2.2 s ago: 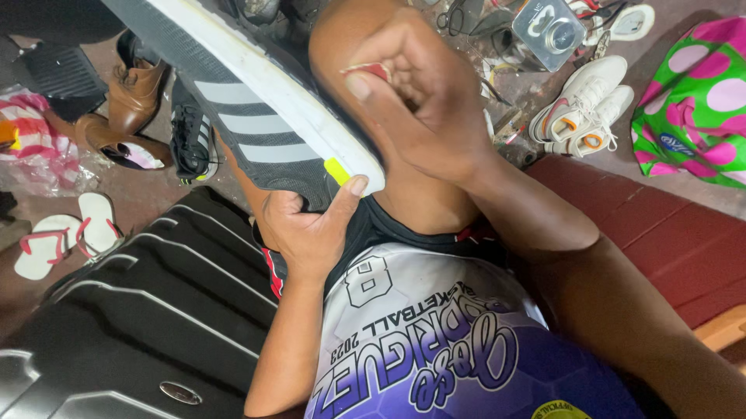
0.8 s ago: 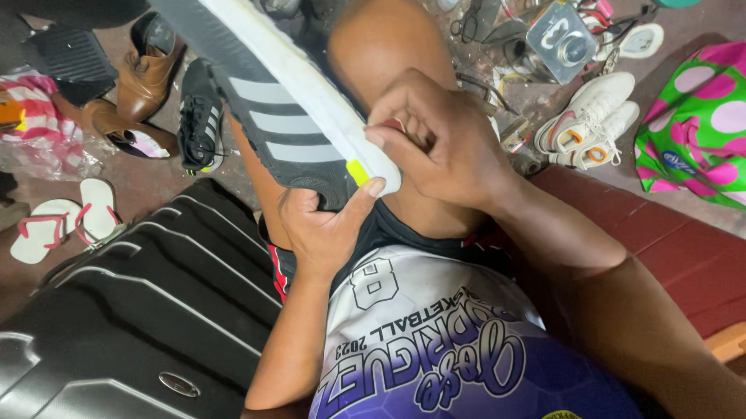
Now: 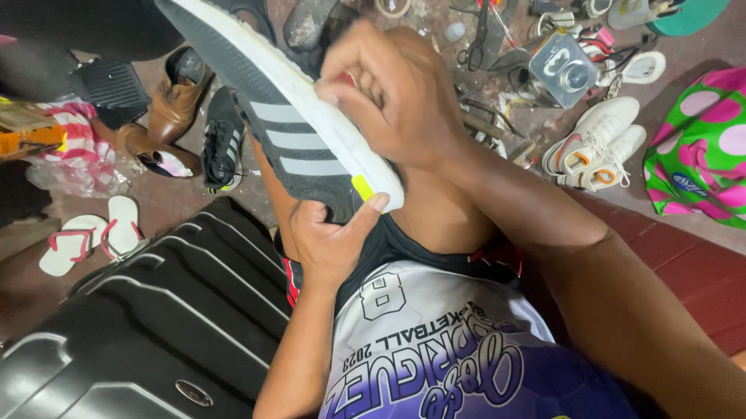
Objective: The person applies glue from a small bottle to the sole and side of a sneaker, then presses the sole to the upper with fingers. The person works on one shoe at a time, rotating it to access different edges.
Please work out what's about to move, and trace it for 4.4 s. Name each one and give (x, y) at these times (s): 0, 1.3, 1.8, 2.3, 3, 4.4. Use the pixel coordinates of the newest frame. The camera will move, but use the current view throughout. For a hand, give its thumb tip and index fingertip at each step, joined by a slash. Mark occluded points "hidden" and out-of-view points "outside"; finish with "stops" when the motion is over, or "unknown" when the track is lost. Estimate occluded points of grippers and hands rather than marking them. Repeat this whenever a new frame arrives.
dark grey sneaker with white stripes and neon accents: (297, 114) (288, 94) (282, 101) (299, 89) (286, 83) (335, 127)
small piece of red sandpaper: (342, 81) (399, 142) (369, 108) (410, 128) (436, 155) (462, 156)
left hand: (382, 197)/(348, 168) (367, 168)/(336, 139) (368, 172)/(312, 122) (365, 150)/(338, 107) (376, 177)/(330, 115) (319, 148)/(318, 129)
right hand: (339, 89)/(345, 82) (385, 148)/(395, 133) (356, 110)/(365, 101) (401, 135)/(417, 122) (403, 166)/(411, 138) (408, 163)/(408, 120)

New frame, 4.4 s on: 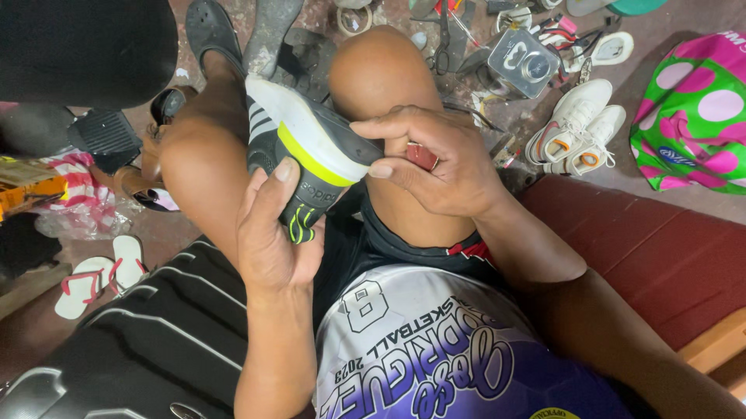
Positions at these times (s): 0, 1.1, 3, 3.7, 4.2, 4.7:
dark grey sneaker with white stripes and neon accents: (297, 140) (319, 168) (289, 113) (237, 146) (248, 137) (258, 147)
small piece of red sandpaper: (421, 156) (393, 123) (395, 170) hidden hidden hidden
left hand: (284, 161)/(284, 144) (281, 137)/(282, 145) (204, 39)/(189, 39) (150, 145)/(170, 100) (169, 149)/(188, 93) (202, 155)/(202, 86)
right hand: (371, 168)/(365, 127) (395, 127)/(399, 115) (397, 149)/(401, 152) (346, 145)/(345, 113) (325, 203)/(322, 196) (323, 158)/(320, 110)

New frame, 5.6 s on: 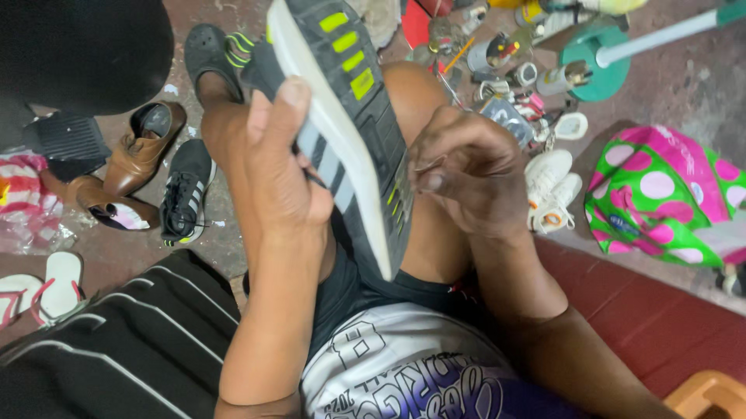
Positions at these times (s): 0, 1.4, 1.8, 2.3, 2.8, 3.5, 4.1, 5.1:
dark grey sneaker with white stripes and neon accents: (344, 134) (315, 128) (309, 131) (308, 130) (315, 135) (322, 135) (314, 137) (313, 145)
small piece of red sandpaper: (417, 180) (394, 202) (338, 160) (318, 147) (335, 177) (346, 233) (332, 212) (352, 232)
left hand: (299, 99)/(294, 59) (313, 99)/(274, 81) (250, 118)/(259, 69) (258, 112)/(261, 68) (262, 115)/(260, 68) (261, 109)/(250, 65) (254, 116)/(239, 72) (242, 123)/(240, 75)
right hand: (423, 179)/(430, 153) (385, 206)/(398, 202) (343, 158)/(348, 154) (332, 152)/(337, 146) (338, 176)/(341, 172) (348, 231)/(352, 227) (346, 218)/(346, 214) (350, 225)/(349, 220)

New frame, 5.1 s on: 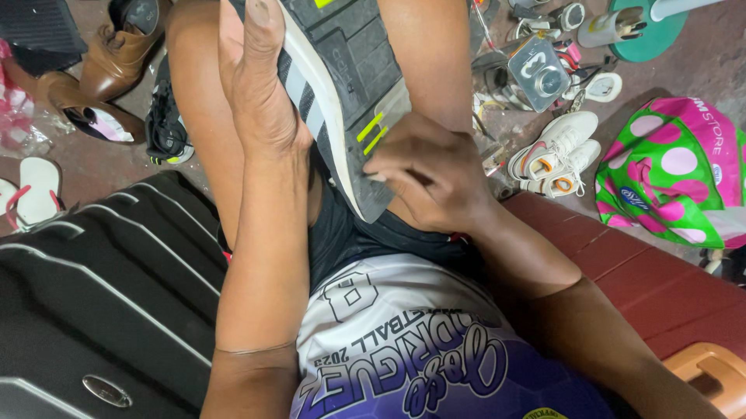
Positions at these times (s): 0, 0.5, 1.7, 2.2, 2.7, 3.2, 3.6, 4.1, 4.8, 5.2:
dark grey sneaker with white stripes and neon accents: (340, 64) (338, 63) (309, 63) (316, 69) (292, 58) (266, 44) (263, 41) (250, 44) (202, 58) (162, 67)
left hand: (259, 15)/outside (246, 15)/outside (318, 33)/outside (322, 29)/(278, 1) (244, 28)/outside (139, 48)/outside (155, 50)/outside (150, 23)/outside (168, 17)/outside (166, 13)/outside
right hand: (373, 168)/(374, 161) (401, 163)/(401, 162) (366, 114)/(360, 42) (375, 103)/(358, 51) (354, 158)/(361, 45) (338, 161)/(373, 26) (335, 161)/(375, 34) (385, 108)/(389, 51) (430, 130)/(459, 80) (496, 58)/(499, 47)

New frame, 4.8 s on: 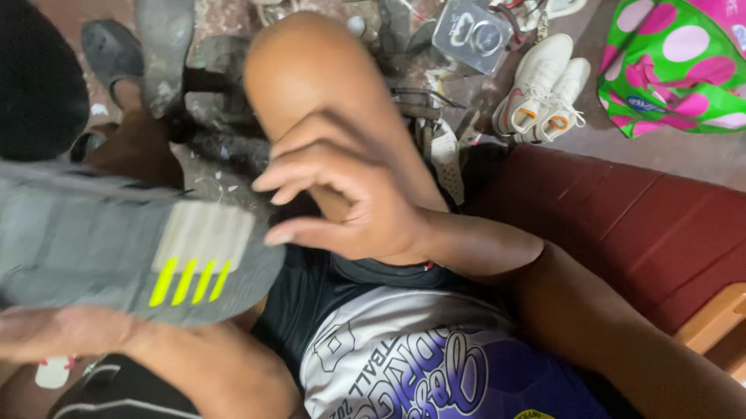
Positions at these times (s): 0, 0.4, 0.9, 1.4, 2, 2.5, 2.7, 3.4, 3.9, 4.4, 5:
dark grey sneaker with white stripes and neon accents: (87, 244) (59, 274) (71, 206) (58, 178) (85, 193) (102, 213) (106, 210) (115, 202) (121, 199) (117, 202) (117, 205)
small translucent glue bottle: (357, 24) (357, 24) (365, 4) outside (307, 150) (247, 223) (252, 215) (254, 209) (246, 214) stops
left hand: (34, 239)/(42, 192) (31, 237)/(25, 194) (6, 276)/(13, 239) outside outside (16, 249)/outside (26, 248)/outside (36, 225)/(9, 182) (44, 226)/(4, 181) (37, 227)/(19, 196) (33, 231)/(25, 194)
right hand: (287, 224)/(281, 176) (389, 43)/(387, 30) outside outside (380, 139)/(372, 72) (305, 206)/(302, 157) (304, 197)/(298, 151) (302, 196)/(292, 151) (294, 199)/(286, 153) stops

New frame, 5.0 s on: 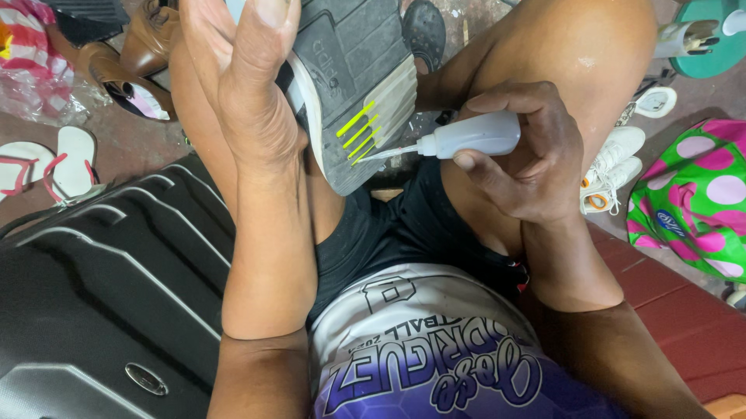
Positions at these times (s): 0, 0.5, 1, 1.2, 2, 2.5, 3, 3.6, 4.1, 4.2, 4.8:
dark grey sneaker with white stripes and neon accents: (340, 47) (342, 47) (345, 47) (344, 47) (337, 41) (340, 42) (313, 28) outside outside stops
small translucent glue bottle: (472, 136) (474, 135) (478, 138) (470, 138) (514, 130) (507, 121) (490, 116) (497, 108) (498, 115) (498, 114) (487, 113)
left hand: (274, 12)/outside (268, 22)/outside (272, 22)/outside (276, 15)/outside outside (266, 4)/outside outside (307, 28)/outside (401, 128)/(324, 11) (399, 126)/(326, 11) (404, 120)/(327, 25)
right hand: (458, 153)/(488, 109) (457, 152)/(485, 108) (462, 154)/(493, 106) (455, 158)/(485, 112) (495, 139)/(531, 97) (494, 136)/(521, 99) (453, 101)/(463, 94) (444, 97)/(477, 86) (435, 111)/(477, 92) (436, 111)/(477, 94) (423, 103)/(469, 98)

